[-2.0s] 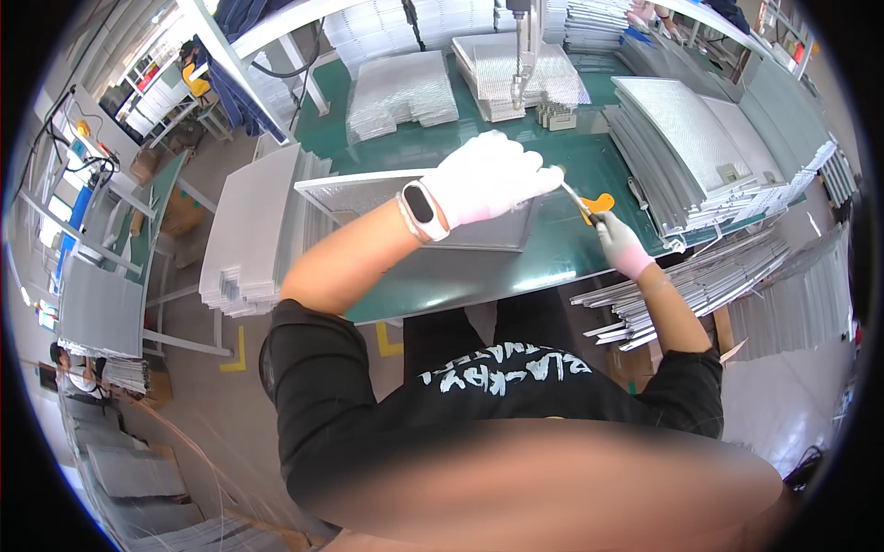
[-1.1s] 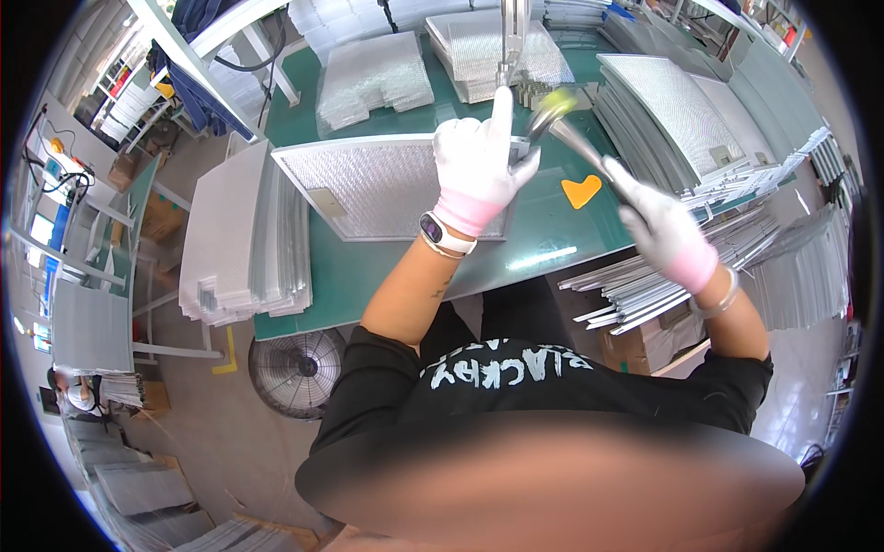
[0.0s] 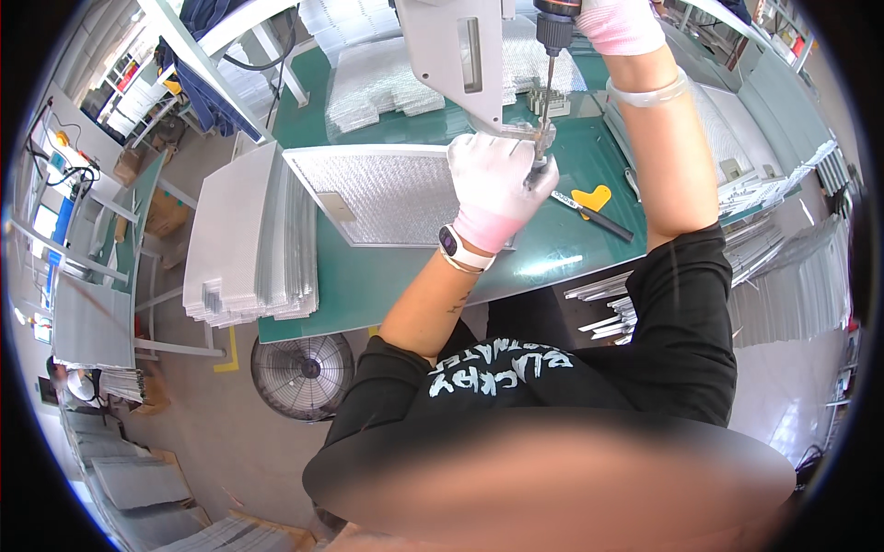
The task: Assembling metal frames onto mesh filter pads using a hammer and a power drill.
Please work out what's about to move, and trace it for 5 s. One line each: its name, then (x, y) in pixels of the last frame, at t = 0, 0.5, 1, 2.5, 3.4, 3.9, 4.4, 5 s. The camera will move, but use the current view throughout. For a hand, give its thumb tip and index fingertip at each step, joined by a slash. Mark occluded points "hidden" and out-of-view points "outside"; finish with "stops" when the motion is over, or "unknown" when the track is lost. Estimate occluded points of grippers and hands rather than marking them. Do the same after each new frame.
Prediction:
framed mesh filter panel: (403, 195) (406, 195) (406, 203) (521, 326) (527, 326) (525, 327) (527, 326) (537, 327)
orange power drill with screw feeder: (504, 34) (482, 50) (490, 76) (531, 162) (514, 194) (541, 133) (512, 168) (522, 199)
left hand: (543, 162)/(536, 156) (548, 171)/(546, 154) (549, 176)/(541, 161) (512, 301)/(493, 295) (518, 310)/(514, 289) (516, 306)/(505, 289) (515, 307)/(510, 283) (524, 319)/(525, 290)
right hand: outside outside outside (571, 90)/(552, 111) (541, 182)/(508, 135) (679, 91)/(622, 9) (562, 113)/(547, 140) (565, 201)/(523, 139)

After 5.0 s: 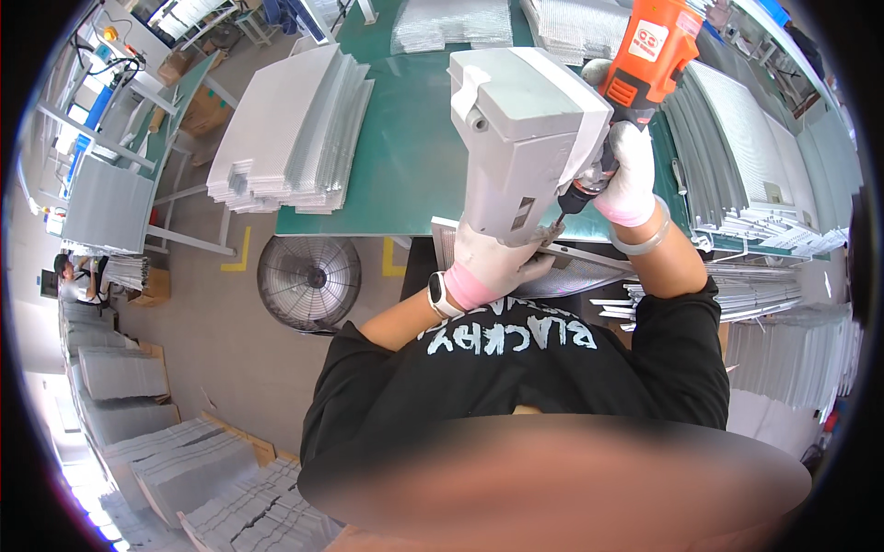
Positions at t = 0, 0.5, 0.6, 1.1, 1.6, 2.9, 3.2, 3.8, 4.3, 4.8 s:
framed mesh filter panel: (555, 270) (543, 266) (546, 266) (549, 268) (555, 276) (503, 211) (506, 211) (502, 217) (505, 212) (505, 206)
small hammer with yellow tip: (621, 176) (621, 176) (621, 176) hidden hidden (585, 138) (585, 147) (463, 127) (576, 153) (625, 202)
orange power drill with screw feeder: (573, 124) (621, 75) (600, 82) (574, 105) (575, 117) hidden (620, 1) stops
left hand: (545, 259)/(552, 229) (539, 243)/(529, 224) (541, 243)/(532, 223) (539, 247)/(542, 220) (545, 257)/(553, 227) (424, 278)/(420, 264) (426, 282)/(427, 271) (429, 297)/(441, 293) (440, 291)/(455, 289) (441, 258)/(457, 242)
right hand: (616, 124)/(584, 69) (728, 48)/outside (736, 78)/(705, 1) (610, 92)/(584, 48) (613, 99)/(571, 56) (596, 159)/(587, 130) (594, 165)/(581, 136) (486, 158)/(462, 128) (582, 179)/(575, 152) (623, 238)/(633, 212)

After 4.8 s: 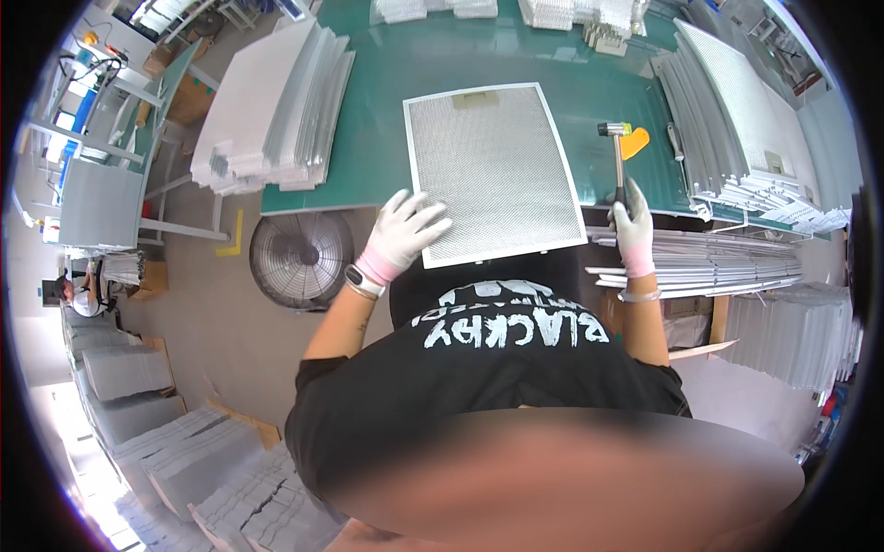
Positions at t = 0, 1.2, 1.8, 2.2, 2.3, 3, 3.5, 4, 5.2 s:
framed mesh filter panel: (490, 172) (426, 72) (429, 68) (424, 63) (435, 78) (746, 116) (739, 101) stops
small hammer with yellow tip: (619, 168) (663, 138) (679, 87) (613, 151) (589, 142) (573, 128) stops
fine notched mesh sheet: (249, 97) (249, 97) (249, 97) (249, 97) (249, 97) (249, 97) (247, 103) (415, 39) (461, 100)
left hand: (426, 229)/(441, 212) (552, 94)/(541, 74) (566, 93)/(537, 13) (543, 117)/(535, 79) (435, 91)/(434, 84) (301, 110)/(299, 94) (253, 148)/(224, 147) (407, 177)/(365, 117) outside
right hand: (617, 205)/(627, 178) (634, 168)/(632, 141) (702, 155)/(700, 93) (619, 185)/(617, 152) (596, 183)/(606, 146) (785, 227)/(799, 221) (775, 174)/(793, 183) (612, 154)/(620, 131) (501, 156)/(495, 128)

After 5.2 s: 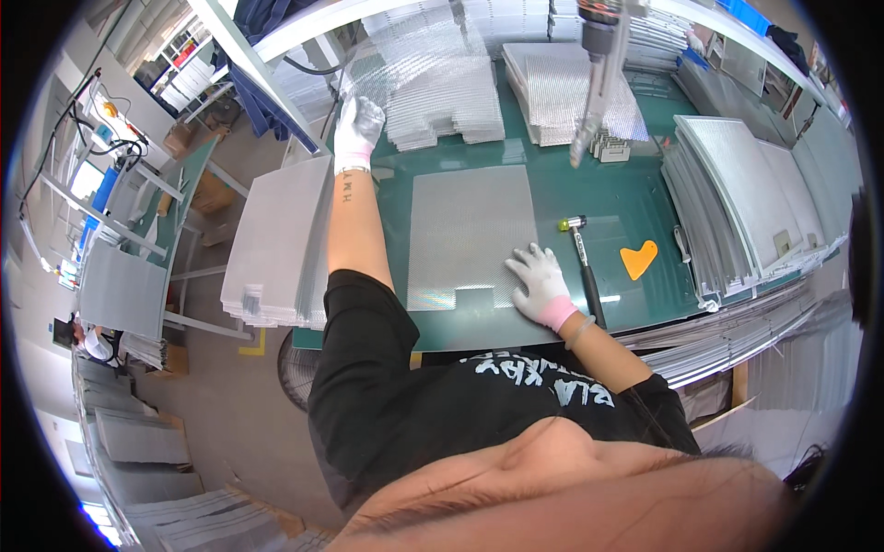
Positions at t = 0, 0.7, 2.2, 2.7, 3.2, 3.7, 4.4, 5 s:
coarse notched mesh sheet: (412, 58) (464, 232) (487, 252) (487, 252) hidden hidden hidden hidden
shiny notched mesh sheet: (566, 83) (566, 83) (576, 78) (522, 136) (480, 241) (478, 240) (479, 246) (488, 267)
left hand: (342, 103)/(343, 100) (433, 289)/(409, 270) (441, 298)/(430, 263) (409, 286)/(414, 260) (427, 298)/(397, 274) (443, 301)/(420, 274) (437, 297)/(423, 260) (470, 354)/(459, 322)
right hand: (516, 289)/(508, 261) (533, 260)/(561, 207) (625, 117)/(636, 100) (599, 203)/(596, 161) (559, 294)/(554, 259) (543, 288)/(543, 259) (548, 276)/(544, 255) (615, 155)/(615, 151)

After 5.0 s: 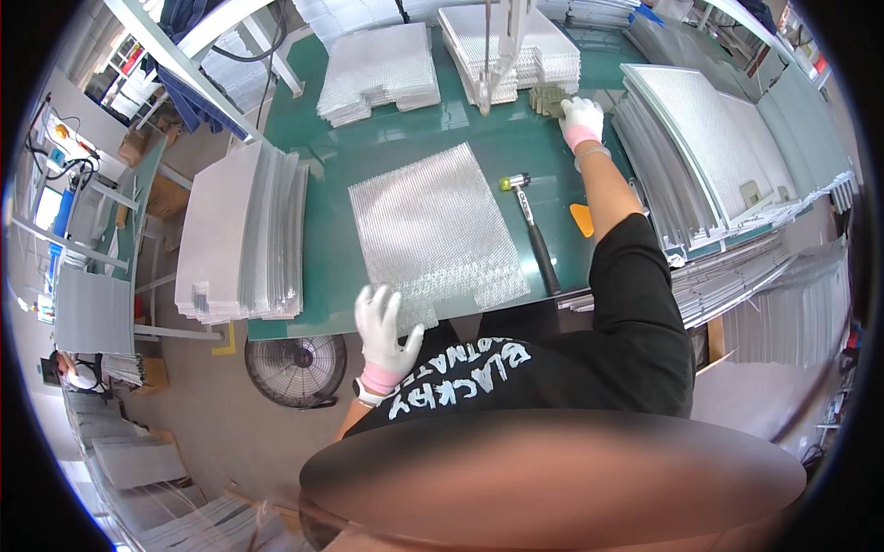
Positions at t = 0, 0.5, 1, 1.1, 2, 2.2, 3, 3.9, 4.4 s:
shiny notched mesh sheet: (434, 235) (439, 246) (439, 246) (439, 246) (439, 246) (439, 246) (465, 274) (469, 278) (466, 258)
gray-green plastic latch: (569, 105) (468, 343) (471, 319) (471, 320) (465, 318) (469, 316) (518, 338) (507, 338) (489, 305)
left hand: (419, 325)/(402, 292) (453, 340)/(467, 336) (433, 318)/(444, 314) (437, 325)/(447, 321) (449, 363)/(455, 351) (450, 379)/(462, 374) (510, 325)/(522, 290) (506, 328)/(519, 294) (502, 347)/(511, 339)
right hand: (566, 114)/(566, 109) (473, 358)/(483, 339) (473, 319)/(470, 321) (471, 321)/(470, 323) (481, 316)/(475, 320) (472, 325)/(459, 336) (522, 325)/(515, 326) (524, 315)/(513, 318) (590, 305)/(585, 298)

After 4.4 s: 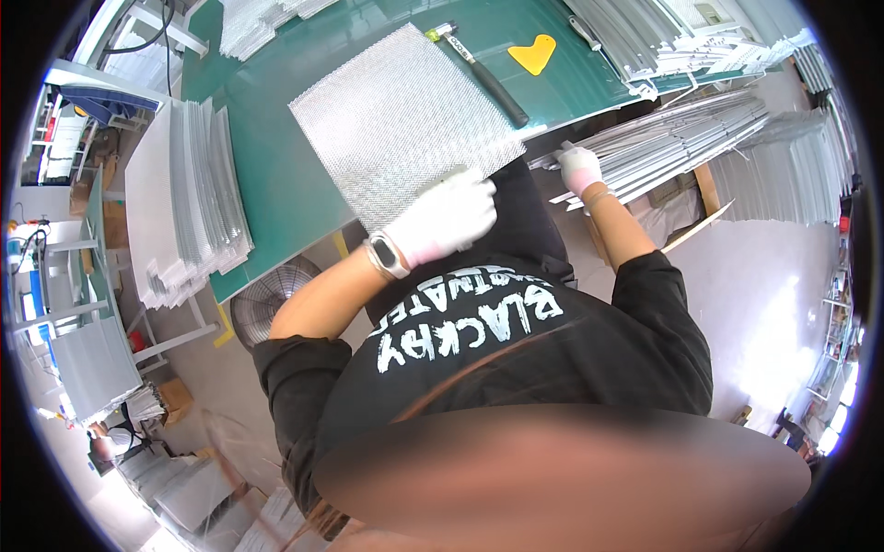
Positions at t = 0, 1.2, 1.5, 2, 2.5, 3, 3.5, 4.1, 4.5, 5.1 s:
shiny notched mesh sheet: (406, 135) (365, 110) (365, 110) (365, 110) (365, 110) (363, 105) (374, 142) (380, 149) (375, 151) (377, 131)
gray-green plastic latch: (447, 179) (391, 165) (391, 165) (391, 165) (391, 165) (404, 154) (420, 196) (429, 203) (429, 203) (415, 194)
bendable aluminum frame strip: (608, 155) (508, 175) (476, 237) (501, 277) (536, 265) (531, 256) (534, 260) (544, 245) (544, 245) (538, 262)
left hand: (472, 217)/(480, 206) (246, 266)/(292, 244) (220, 319)/(260, 301) (272, 255)/(312, 263) (381, 211)/(343, 183) (411, 168)/(398, 134) (429, 216)/(411, 179) (421, 183)/(420, 165) (422, 184)/(423, 167) (421, 214)/(400, 166)
right hand: (563, 162)/(555, 156) (595, 166)/(557, 161) (668, 134)/(652, 128) (694, 132)/(681, 130) (457, 46)/(451, 53) (435, 86)/(434, 95) (471, 114)/(471, 84) (441, 184)/(427, 188) (439, 174)/(428, 187) (504, 178)/(518, 154)

